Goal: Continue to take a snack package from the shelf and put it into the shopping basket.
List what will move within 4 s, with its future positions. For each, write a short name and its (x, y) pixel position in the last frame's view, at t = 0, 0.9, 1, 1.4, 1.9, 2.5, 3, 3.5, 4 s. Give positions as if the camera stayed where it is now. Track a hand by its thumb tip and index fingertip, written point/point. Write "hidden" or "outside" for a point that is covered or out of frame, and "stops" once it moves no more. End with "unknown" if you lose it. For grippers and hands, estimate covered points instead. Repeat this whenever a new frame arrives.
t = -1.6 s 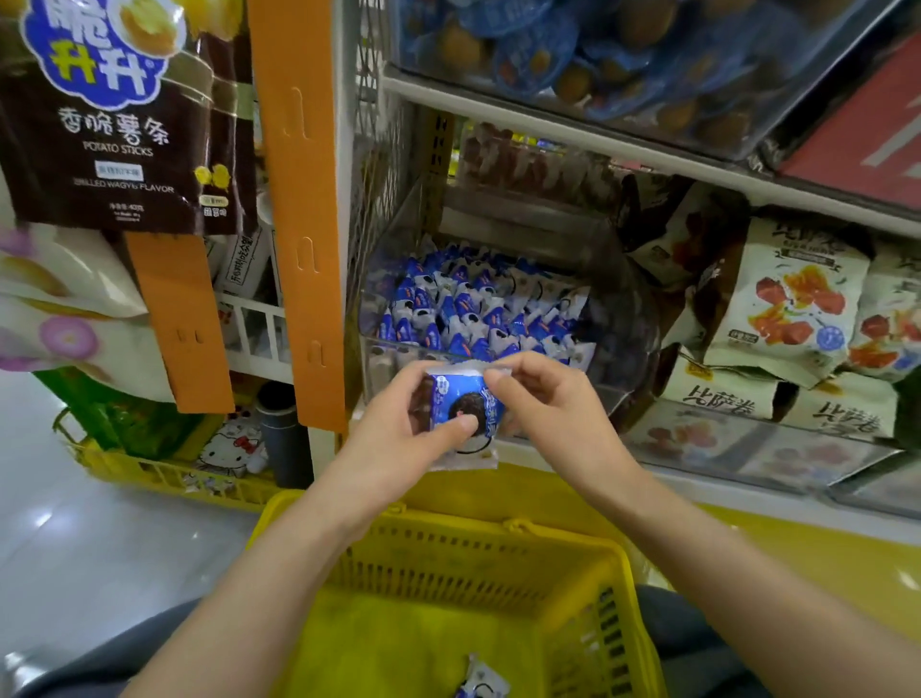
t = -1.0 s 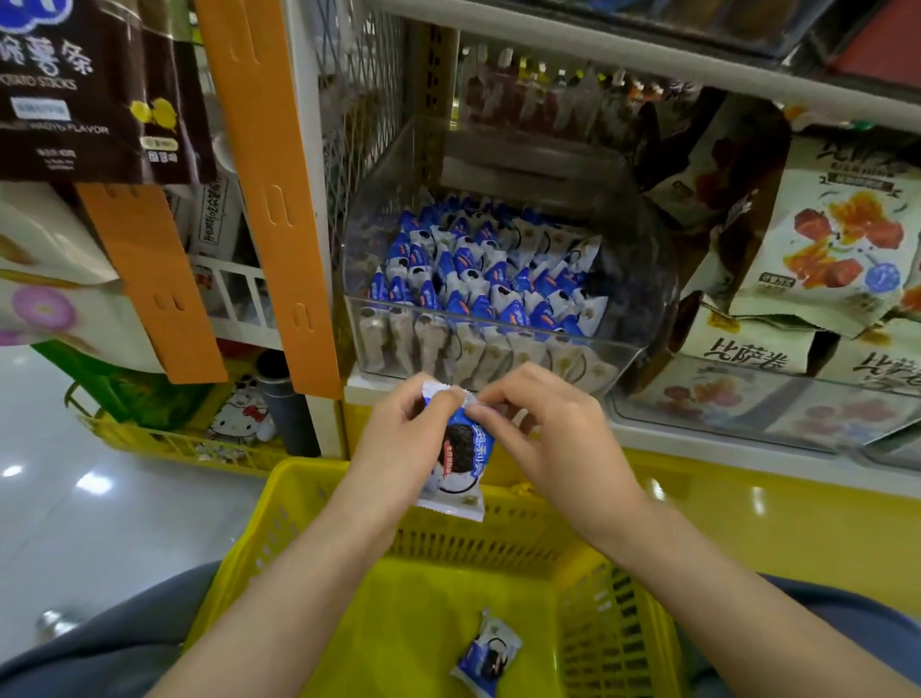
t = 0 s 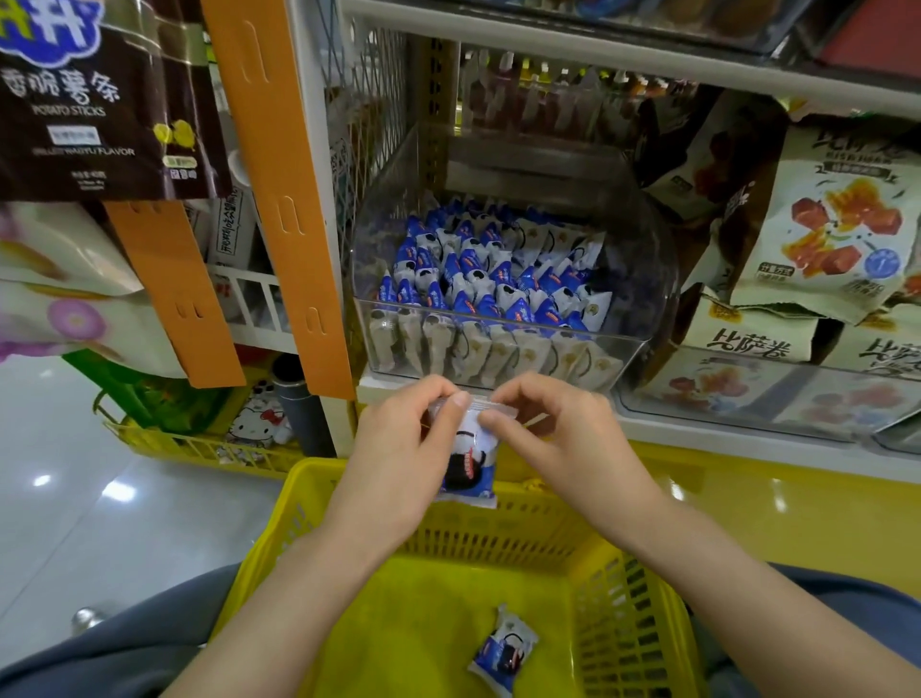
blue and white Oreo snack packet: (466, 452) (452, 377) (461, 379) (487, 393) (480, 411) (479, 419) (475, 436) (471, 400) (538, 190)
left hand: (469, 390)/(475, 421) (438, 364)/(462, 359) (444, 366)/(473, 356) (500, 403)/(483, 362) (462, 395)/(468, 374) (447, 372)/(471, 390) (467, 376)/(471, 401) (447, 339)/(464, 349) (447, 292)/(445, 306)
right hand: (476, 412)/(478, 414) (481, 397)/(473, 383) (493, 379)/(488, 361) (492, 385)/(483, 387) (468, 411)/(472, 384) (459, 433)/(485, 378) (483, 384)/(472, 386) (471, 405)/(471, 380) (544, 179)/(552, 184)

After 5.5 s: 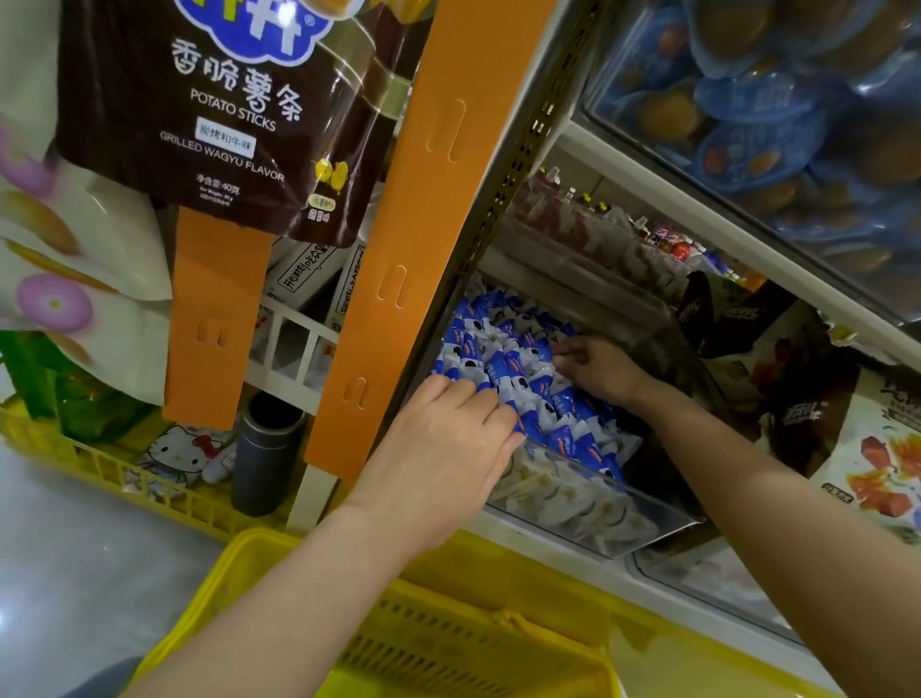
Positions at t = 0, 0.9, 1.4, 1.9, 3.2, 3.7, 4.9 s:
blue and white Oreo snack packet: hidden hidden (592, 341) (551, 497) (562, 557) (552, 543) (541, 513)
left hand: (525, 423)/(504, 433) (525, 428)/(506, 435) (520, 424)/(516, 425) (552, 482)/(554, 452) (537, 512)/(537, 503) (538, 525)/(536, 538) (534, 514)/(549, 502)
right hand: (551, 356)/(547, 346) (601, 382)/(608, 375) (608, 329)/(600, 311) (568, 505)/(588, 473) (582, 541)/(561, 534) (577, 543)/(572, 509) (577, 573)/(583, 548)

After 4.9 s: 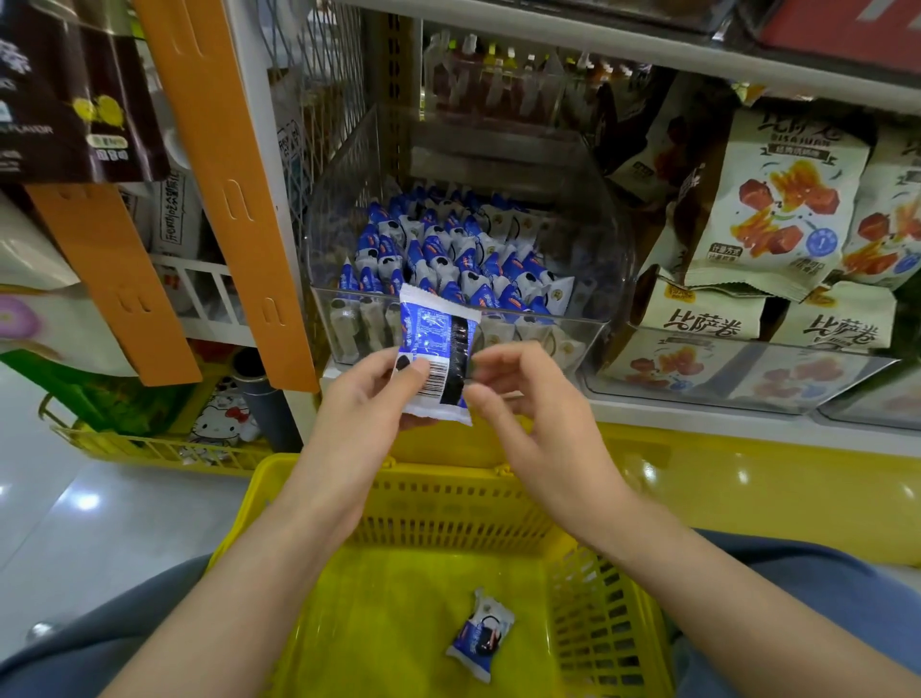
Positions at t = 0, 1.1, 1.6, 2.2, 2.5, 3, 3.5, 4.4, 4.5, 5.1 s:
blue and white Oreo snack packet: (436, 355) (470, 405) (448, 405) (452, 366) (489, 281) (520, 211) (489, 211) hidden hidden hidden
left hand: (424, 356)/(445, 346) (459, 398)/(463, 365) (420, 377)/(440, 381) (434, 354)/(444, 342) (417, 292)/(425, 257) (406, 284)/(401, 315) (404, 281)/(406, 310) (395, 288)/(396, 306) (395, 288)/(396, 307) (398, 290)/(410, 278)
right hand: (461, 388)/(461, 367) (456, 395)/(466, 392) (430, 425)/(464, 400) (457, 371)/(462, 334) (498, 290)/(496, 268) (523, 204)/(536, 203) (486, 226)/(499, 222) (386, 177)/(397, 194) (382, 179)/(395, 189) (430, 119)/(431, 120)

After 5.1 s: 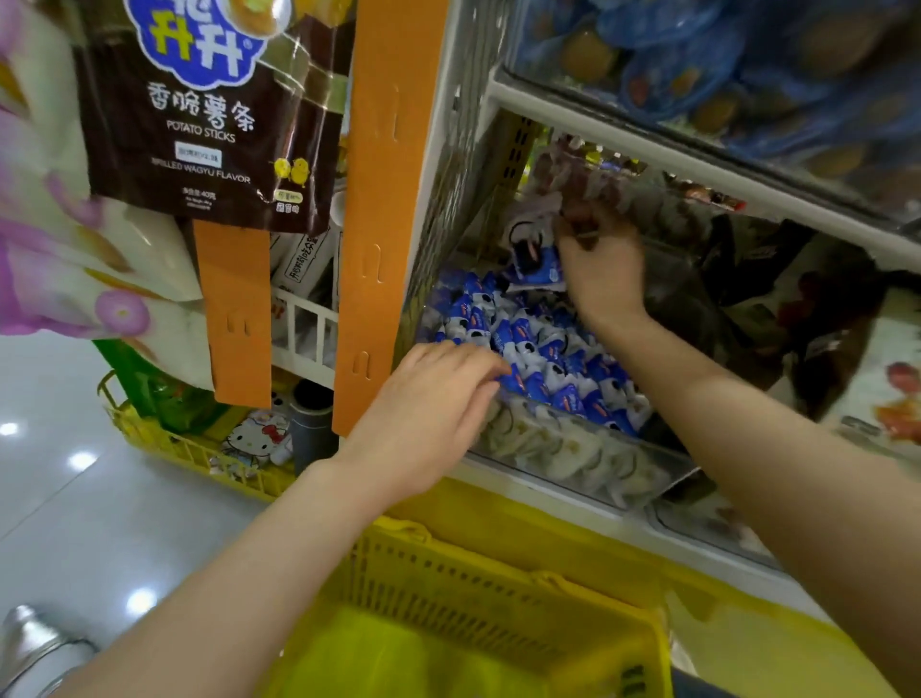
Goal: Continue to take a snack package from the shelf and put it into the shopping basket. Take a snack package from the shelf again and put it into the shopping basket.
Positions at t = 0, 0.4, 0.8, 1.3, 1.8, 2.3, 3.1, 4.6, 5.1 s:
blue and white Oreo snack packet: (534, 245) (545, 441) (529, 544) (534, 580) (525, 511) (534, 579) (552, 574) outside outside
left hand: (499, 379)/(509, 367) (515, 394)/(519, 384) (523, 475)/(531, 472) (512, 481)/(522, 497) (462, 453)/(491, 475) (502, 491)/(512, 529) (532, 510)/(518, 511) outside (491, 597)/(484, 576)
right hand: (558, 218)/(555, 217) (566, 396)/(569, 401) (531, 475)/(524, 486) (528, 509)/(530, 512) (523, 542)/(532, 509) (513, 498)/(511, 510) (551, 492)/(546, 507) (642, 683)/(665, 641) (641, 683)/(663, 642)

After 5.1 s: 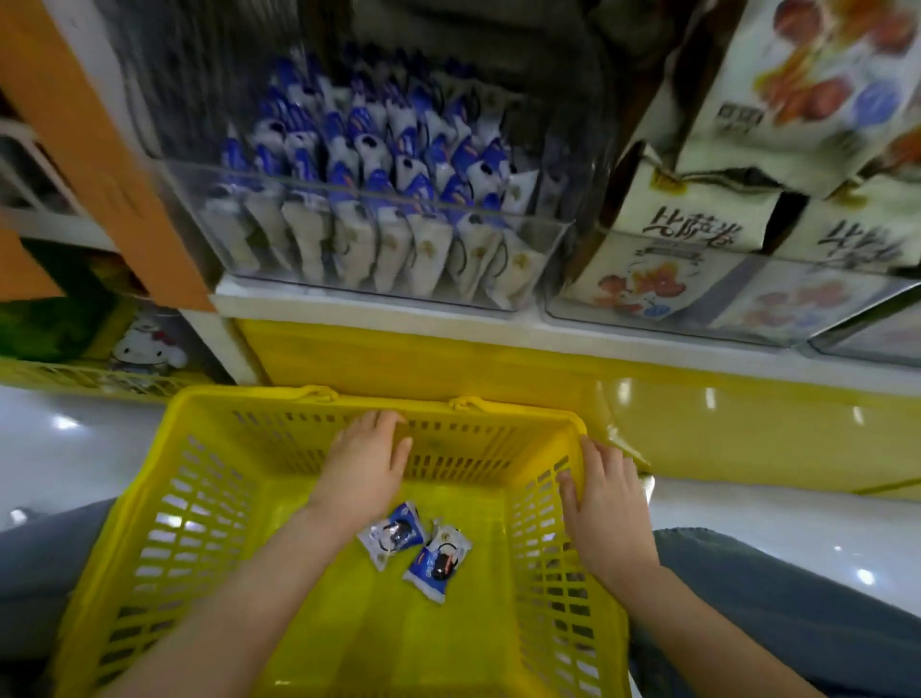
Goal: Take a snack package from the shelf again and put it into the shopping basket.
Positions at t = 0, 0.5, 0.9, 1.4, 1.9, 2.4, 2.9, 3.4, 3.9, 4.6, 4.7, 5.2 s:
blue and white Oreo snack packet: hidden hidden hidden (339, 58) outside (236, 65) (299, 341) (335, 403) (338, 407) (345, 328) (341, 382) (360, 331)
left hand: (409, 430)/(404, 414) (284, 183)/(282, 140) (249, 163)/(270, 196) (258, 168)/(280, 195) (250, 171)/(273, 197) (172, 155)/(217, 152) (293, 300)/(290, 293) (319, 334)/(326, 353) (326, 320)/(348, 334) (311, 315)/(310, 333) (323, 328)/(324, 346) (305, 320)/(309, 328)
right hand: (560, 464)/(582, 427) (391, 172)/(376, 143) (345, 36)/(360, 43) (333, 60)/(356, 62) outside (298, 33)/(287, 31) (302, 293)/(283, 290) (330, 363)/(322, 354) (325, 333)/(334, 348) (334, 352)/(360, 271) (330, 343)/(343, 286) (360, 296)/(369, 301)

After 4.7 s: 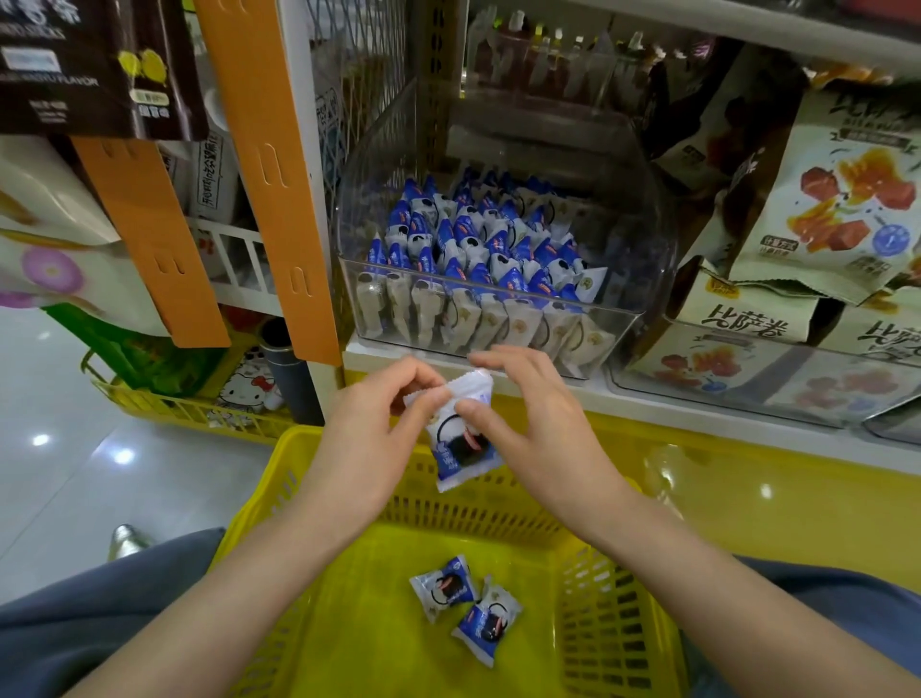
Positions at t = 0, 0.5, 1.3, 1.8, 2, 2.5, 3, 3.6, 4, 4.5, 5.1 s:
blue and white Oreo snack packet: (460, 429) (482, 390) (463, 400) (464, 391) (459, 392) (445, 413) (454, 382) (444, 339) (472, 132) (435, 165) (436, 175)
left hand: (451, 386)/(455, 400) (435, 379)/(441, 386) (445, 387)/(448, 363) (444, 394)/(460, 379) (436, 394)/(456, 372) (412, 374)/(415, 407) (436, 358)/(449, 351) (424, 288)/(436, 288) (429, 258)/(428, 262) (417, 265)/(414, 285) (419, 263)/(418, 282)
right hand: (454, 397)/(462, 355) (486, 364)/(491, 368) (473, 385)/(449, 381) (459, 399)/(458, 374) (455, 399)/(460, 373) (440, 420)/(442, 388) (430, 422)/(467, 350) (462, 346)/(452, 329) (486, 118)/(491, 121) (437, 165)/(451, 181) (437, 175)/(451, 186)

